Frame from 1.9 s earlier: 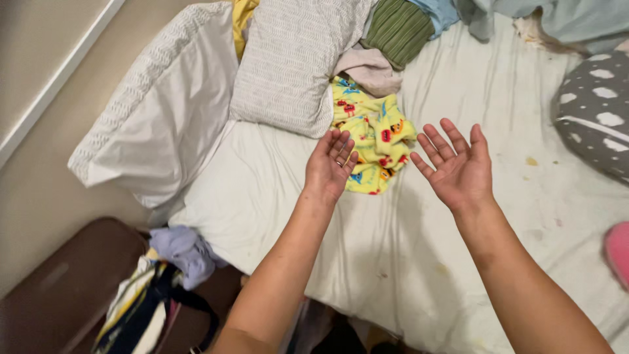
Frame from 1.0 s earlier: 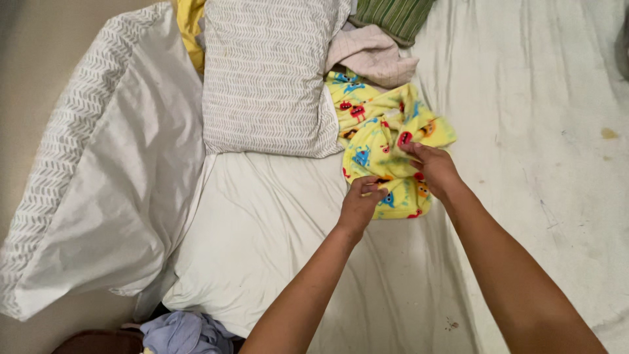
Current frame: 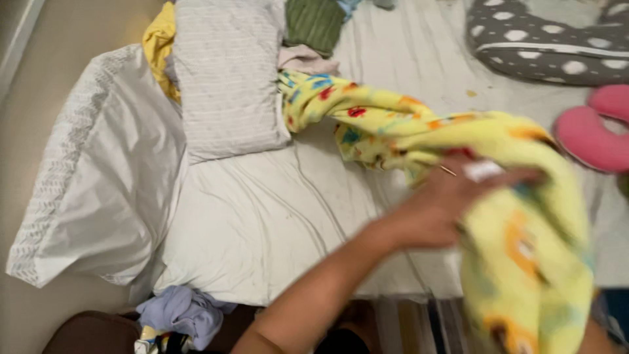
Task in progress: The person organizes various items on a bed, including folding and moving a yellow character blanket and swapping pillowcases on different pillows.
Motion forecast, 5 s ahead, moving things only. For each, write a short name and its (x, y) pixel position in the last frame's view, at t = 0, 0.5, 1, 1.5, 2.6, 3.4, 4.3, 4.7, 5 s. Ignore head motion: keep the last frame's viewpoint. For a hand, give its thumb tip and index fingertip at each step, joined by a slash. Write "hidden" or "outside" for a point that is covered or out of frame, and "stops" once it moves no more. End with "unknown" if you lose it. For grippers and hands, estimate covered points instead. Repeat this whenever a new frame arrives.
yellow monster-print blanket: (486, 162) outside outside outside hidden outside outside outside hidden
left hand: (502, 244)/(525, 184) (421, 217)/(428, 193) outside outside unknown
right hand: (445, 196)/(441, 183) outside/(610, 343) outside outside unknown

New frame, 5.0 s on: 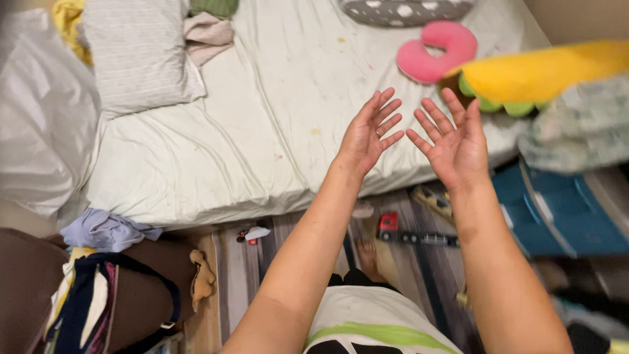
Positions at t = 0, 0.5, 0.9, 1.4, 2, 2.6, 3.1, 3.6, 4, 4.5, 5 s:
white and grey patterned pillowcase: (141, 54) (141, 54) (141, 54) (141, 54) (141, 54) (141, 54) (172, 30) (201, 41) (215, 14) outside outside
left hand: (374, 96)/(391, 91) (331, 38)/(342, 38) (263, 25)/(276, 26) (190, 36)/(203, 37) (185, 67)/(196, 71) (190, 81)/(200, 87) (195, 82)/(199, 100) (231, 119)/(242, 121) (229, 121)/(225, 127) outside outside
right hand: (480, 103)/(445, 93) (417, 13)/(388, 19) outside (248, 1)/(239, 15) (228, 55)/(226, 65) (233, 80)/(230, 88) (221, 95)/(225, 99) (244, 18)/(248, 44) (247, 37)/(244, 39) (308, 12)/outside outside

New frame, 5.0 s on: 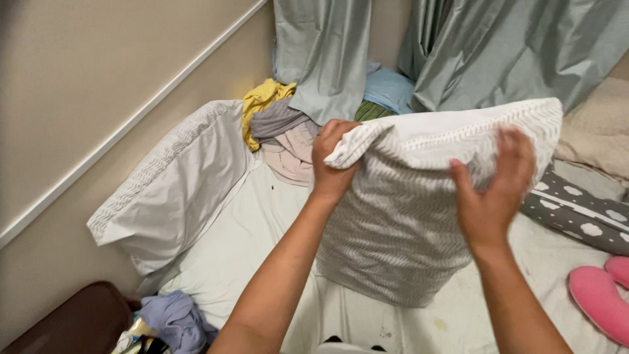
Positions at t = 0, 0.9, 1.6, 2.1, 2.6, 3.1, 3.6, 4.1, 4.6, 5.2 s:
white and grey patterned pillowcase: (418, 202) (412, 195) (418, 184) (418, 184) (425, 188) (410, 204) (408, 206) (396, 214) (405, 222) (369, 236)
green and yellow floral pillow: hidden hidden hidden hidden hidden (410, 162) (426, 154) (442, 146) (449, 168) (429, 191)
left hand: (361, 138)/(360, 125) (360, 179)/(349, 167) (363, 191)/(366, 188) (360, 188)/(362, 187) (371, 191)/(366, 192) (322, 170)/(304, 141) (427, 164)/(425, 156) (427, 194)/(425, 185) (447, 189)/(451, 145) (439, 172)/(433, 160)
right hand: (454, 164)/(496, 135) (374, 181)/(373, 170) (378, 208)/(379, 189) (373, 200)/(380, 189) (376, 188)/(384, 188) (450, 143)/(456, 146) (458, 141)/(461, 143) (516, 122)/(515, 127) (549, 156)/(533, 143) (470, 224)/(463, 219)

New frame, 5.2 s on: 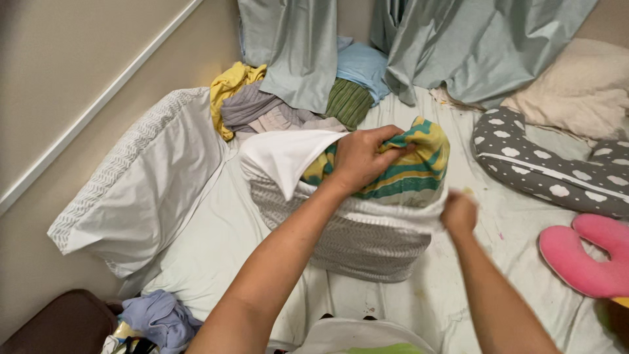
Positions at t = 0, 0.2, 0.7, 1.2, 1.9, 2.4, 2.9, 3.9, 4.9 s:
white and grey patterned pillowcase: (354, 221) (358, 230) (372, 233) (357, 232) (397, 259) (391, 266) (371, 246) (373, 246) (447, 223)
green and yellow floral pillow: (403, 169) (406, 169) (412, 167) (371, 174) (425, 198) (429, 192) (383, 164) (312, 154) (323, 220)
left hand: (411, 150)/(404, 138) (412, 138)/(402, 116) (364, 141)/(361, 117) (283, 117)/(288, 129) (312, 189)/(323, 202) (380, 145)/(335, 99) (295, 131)/(300, 127) (399, 196)/(395, 162) (304, 161)/(292, 166)
right hand: (450, 200)/(444, 195) (436, 213)/(441, 214) (386, 164)/(411, 125) (393, 177)/(416, 149) (393, 128)/(412, 125) (385, 153)/(390, 135) (428, 211)/(468, 189) (415, 188)/(413, 185) (459, 189)/(447, 177)

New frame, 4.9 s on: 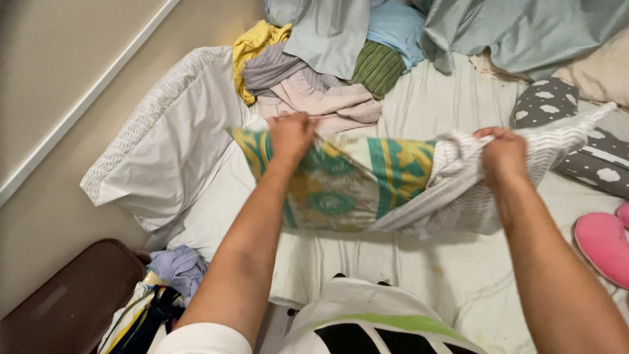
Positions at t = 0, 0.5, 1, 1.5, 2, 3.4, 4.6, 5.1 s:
white and grey patterned pillowcase: (472, 187) (469, 225) (528, 173) (492, 203) (422, 202) (205, 314) (261, 321) (261, 321)
green and yellow floral pillow: (339, 182) (329, 186) (387, 140) (358, 160) (357, 224) (293, 221) (293, 221) (378, 196)
left hand: (320, 120)/(307, 126) (400, 181)/(406, 176) (320, 134)/(322, 125) (353, 154)/(356, 137) (389, 248)/(391, 200) (150, 346)/(155, 333) (302, 189)/(307, 187) (323, 198)/(313, 203)
right hand: (489, 149)/(476, 137) (415, 181)/(426, 172) (582, 156)/(582, 148) (482, 144)/(478, 138) (438, 124)/(430, 112) (190, 291)/(182, 281) (336, 179)/(334, 178) (411, 206)/(414, 208)

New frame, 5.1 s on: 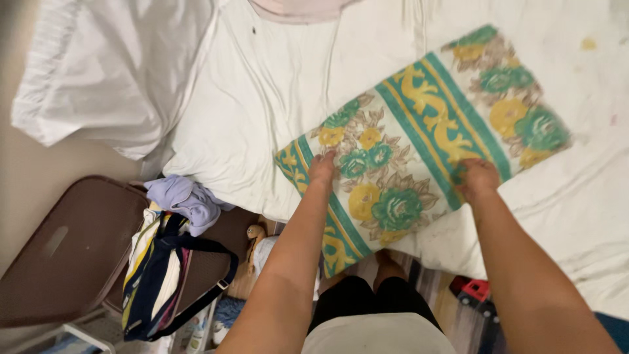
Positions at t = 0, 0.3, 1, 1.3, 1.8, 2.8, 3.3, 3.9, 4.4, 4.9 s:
green and yellow floral pillow: (418, 152) (418, 141) (425, 186) (480, 257) outside hidden outside outside outside hidden
left hand: (333, 151)/(320, 154) (334, 158)/(299, 168) (310, 145)/(298, 141) (352, 160)/(338, 143) outside/(611, 276) unknown
right hand: (463, 158)/(465, 159) (470, 163)/(500, 176) (476, 209)/(472, 202) (505, 297)/(501, 280) outside unknown

